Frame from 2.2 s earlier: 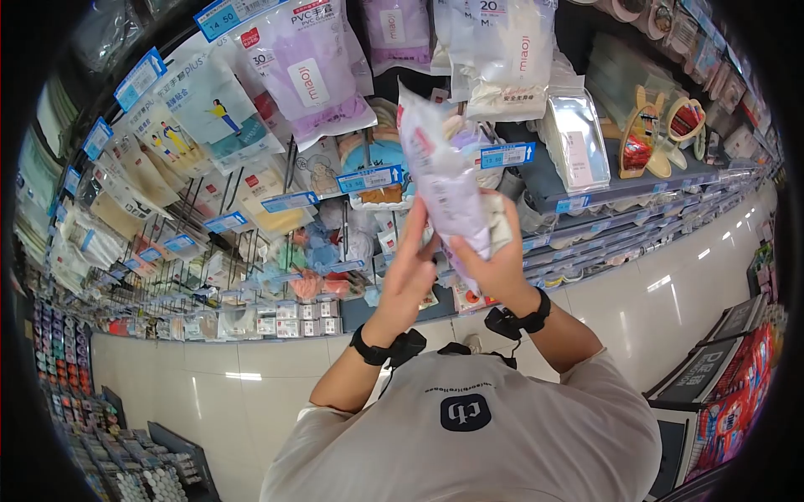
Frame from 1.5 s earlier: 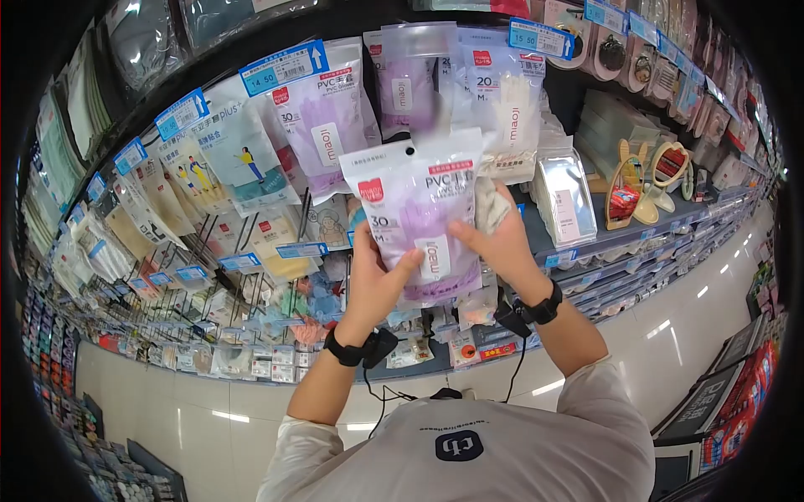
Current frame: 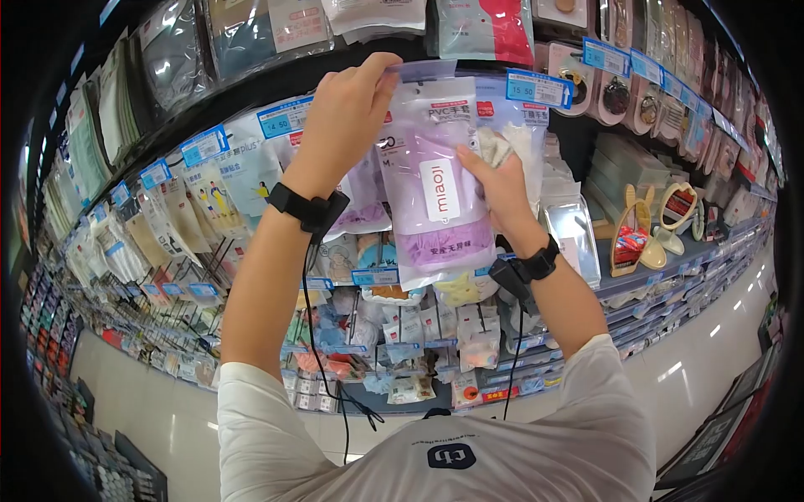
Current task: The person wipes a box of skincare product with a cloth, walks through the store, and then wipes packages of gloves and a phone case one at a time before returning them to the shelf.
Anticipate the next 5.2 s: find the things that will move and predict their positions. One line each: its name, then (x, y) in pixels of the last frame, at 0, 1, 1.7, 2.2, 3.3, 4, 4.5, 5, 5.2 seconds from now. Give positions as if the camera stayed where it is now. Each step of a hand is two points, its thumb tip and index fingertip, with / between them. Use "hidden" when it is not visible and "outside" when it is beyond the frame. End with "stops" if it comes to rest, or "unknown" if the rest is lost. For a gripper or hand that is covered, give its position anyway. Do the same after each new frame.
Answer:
purple PVC glove pack: (436, 182) (424, 165) stops
purple PVC glove pack: (356, 198) (356, 198) (356, 198) (356, 198) (356, 198) (356, 198) (356, 198) (356, 198) (316, 173)
white cloth: (492, 147) (484, 185) (449, 346) (442, 378) (453, 488) (474, 460) (458, 360) (379, 235) (373, 216)
left hand: (394, 82)/(394, 66) (391, 227)/(398, 197) (353, 470)/(352, 469) (346, 491)/(348, 495) (302, 467)/(305, 468) (319, 466)/(321, 467) (279, 370)/(279, 366) (301, 243)/(298, 224) (328, 214)/(308, 192)
right hand: (461, 152)/(467, 138) (461, 188)/(483, 173) (440, 354)/(442, 337) (441, 383)/(441, 366) (451, 481)/(456, 485) (463, 461)/(479, 458) (448, 364)/(453, 356) (374, 220)/(376, 202) (366, 200)/(378, 183)

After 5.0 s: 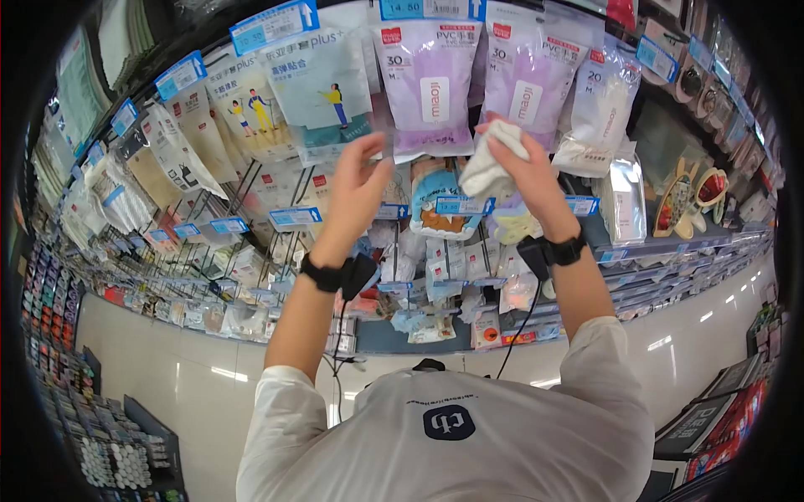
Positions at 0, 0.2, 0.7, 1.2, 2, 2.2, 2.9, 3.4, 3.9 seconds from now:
purple PVC glove pack: (430, 85) (428, 79) (431, 87) (421, 150) (418, 231) (433, 241) (434, 215) (421, 208) (384, 198)
white cloth: (491, 158) (465, 138) (471, 154) (478, 233) (419, 239) (465, 193) (442, 238) (418, 274) (435, 267)
left hand: (387, 160)/(381, 138) (415, 130)/(383, 104) (428, 135)/(403, 107) (426, 216)/(398, 172) (421, 295)/(411, 263) (424, 304)/(416, 267) (430, 285)/(416, 243) (422, 283)/(407, 243) (381, 249)/(368, 228)
right hand: (491, 140)/(486, 122) (464, 119)/(470, 103) (467, 133)/(466, 122) (474, 220)/(467, 205) (424, 234)/(430, 178) (458, 202)/(465, 156) (432, 252)/(432, 214) (405, 304)/(387, 283) (421, 298)/(406, 281)

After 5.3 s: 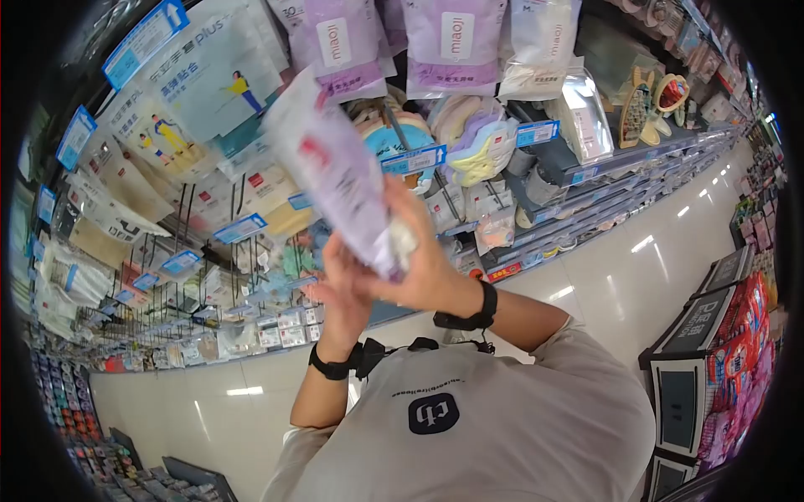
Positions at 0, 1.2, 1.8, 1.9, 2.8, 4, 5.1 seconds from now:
purple PVC glove pack: (339, 176) (371, 173) (349, 168) (357, 164) (318, 150) (406, 115) (362, 73)
white cloth: (401, 241) (347, 206) (358, 245) (376, 220) (385, 229) (483, 119) (440, 44)
left hand: (321, 278)/(336, 221) (379, 251)/(360, 206) (370, 241)/(342, 194) (375, 242)/(347, 191) (319, 214)/(303, 183) (365, 185)/(302, 123) outside
right hand: (366, 270)/(392, 189) (348, 219)/(320, 166) (367, 262)/(340, 227) (366, 255)/(332, 229) (387, 245)/(362, 220) (443, 110)/(439, 89) (380, 64)/(400, 45)

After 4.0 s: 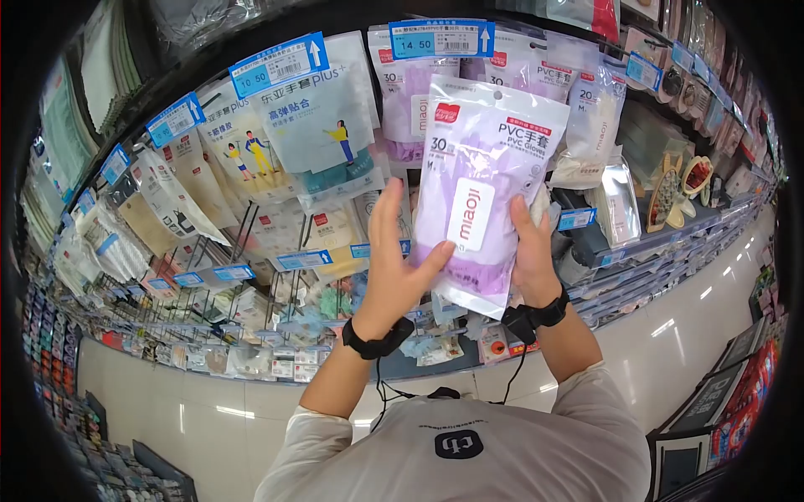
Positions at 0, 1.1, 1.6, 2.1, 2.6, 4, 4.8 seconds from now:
purple PVC glove pack: (481, 195) (450, 151) (454, 142) (448, 142) (436, 130) (428, 143) (428, 143)
white cloth: (540, 207) (516, 140) (523, 136) (516, 126) (483, 102) (431, 349) (310, 394)
blue 14.50 price tag holder: (441, 40) (450, 38) (445, 14) (445, 20) (442, 42) hidden hidden
left hand: (442, 247)/(405, 185) (409, 52)/(438, 15) (405, 18)/(407, 7) (403, 27)/(407, 13) (409, 78)/(421, 55) (345, 455)/(343, 453) (308, 415)/(303, 391)
right hand: (513, 197)/(509, 176) (470, 150)/(483, 134) (480, 143)/(493, 118) (472, 136)/(482, 113) (441, 108)/(454, 105) (435, 351)/(433, 328) (316, 398)/(318, 380)

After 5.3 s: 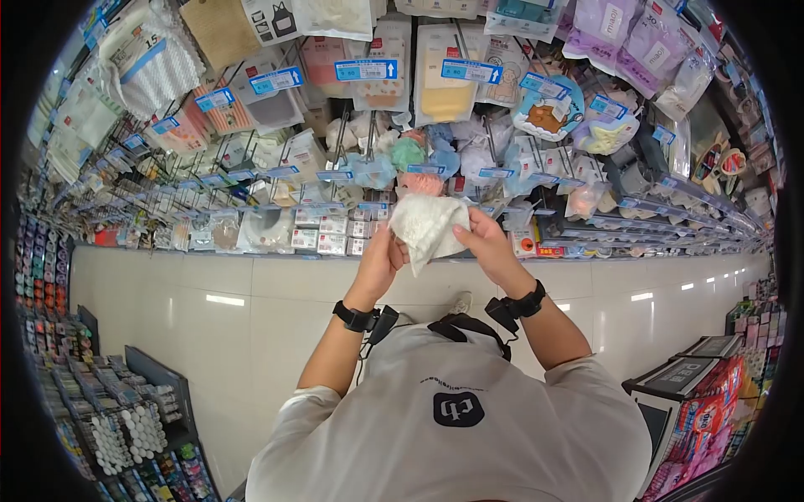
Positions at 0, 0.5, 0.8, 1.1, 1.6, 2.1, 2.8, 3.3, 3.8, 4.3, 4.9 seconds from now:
white cloth: (428, 227) (432, 235) (445, 236) (473, 221) (506, 185) (523, 174) (505, 150) (495, 148) (493, 156) (508, 160) (595, 52)
left hand: (389, 222)/(412, 212) (416, 227)/(412, 213) (411, 216)/(424, 207) (444, 212)/(454, 206) (490, 189)/(482, 180) (510, 174)/(502, 173) (497, 158)/(486, 128) (478, 163)/(479, 138) (481, 144)/(481, 142) (486, 154)/(503, 154) (502, 15)/outside
right hand: (456, 226)/(448, 211) (451, 234)/(446, 213) (465, 233)/(469, 212) (485, 209)/(484, 188) (518, 187)/(512, 166) (542, 162)/(534, 149) (519, 156)/(521, 128) (504, 161)/(507, 138) (506, 158)/(506, 147) (514, 160)/(514, 118) (586, 37)/(586, 23)

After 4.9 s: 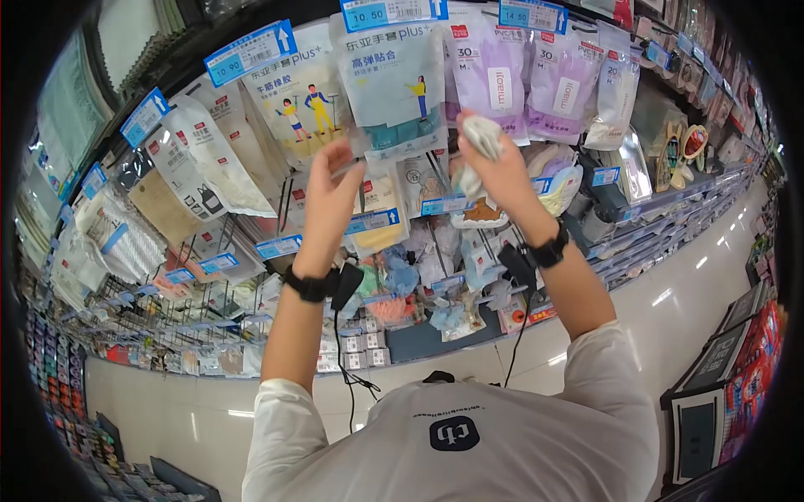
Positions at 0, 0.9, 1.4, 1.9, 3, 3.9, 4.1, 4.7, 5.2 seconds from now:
white cloth: (477, 151) (474, 209) (427, 215) (399, 277) (467, 291) (442, 286) (454, 265) (447, 245) (455, 262)
light blue and teal glove pack: (392, 88) (393, 212) (420, 271) (398, 245) (441, 222) (397, 220) (394, 224) (383, 207) (370, 220)
left hand: (362, 167)/(351, 144) (399, 238)/(395, 215) (423, 296)/(419, 266) (406, 287)/(399, 255) (410, 245)/(431, 226) (355, 237)/(390, 218) (352, 237)/(386, 221) (380, 253)/(411, 241) (373, 268)/(388, 254)
right hand: (459, 142)/(463, 116) (451, 224)/(474, 190) (433, 228)/(427, 185) (413, 279)/(394, 255) (473, 285)/(454, 276) (441, 288)/(429, 275) (454, 264)/(449, 236) (454, 247)/(445, 223) (451, 266)/(451, 238)

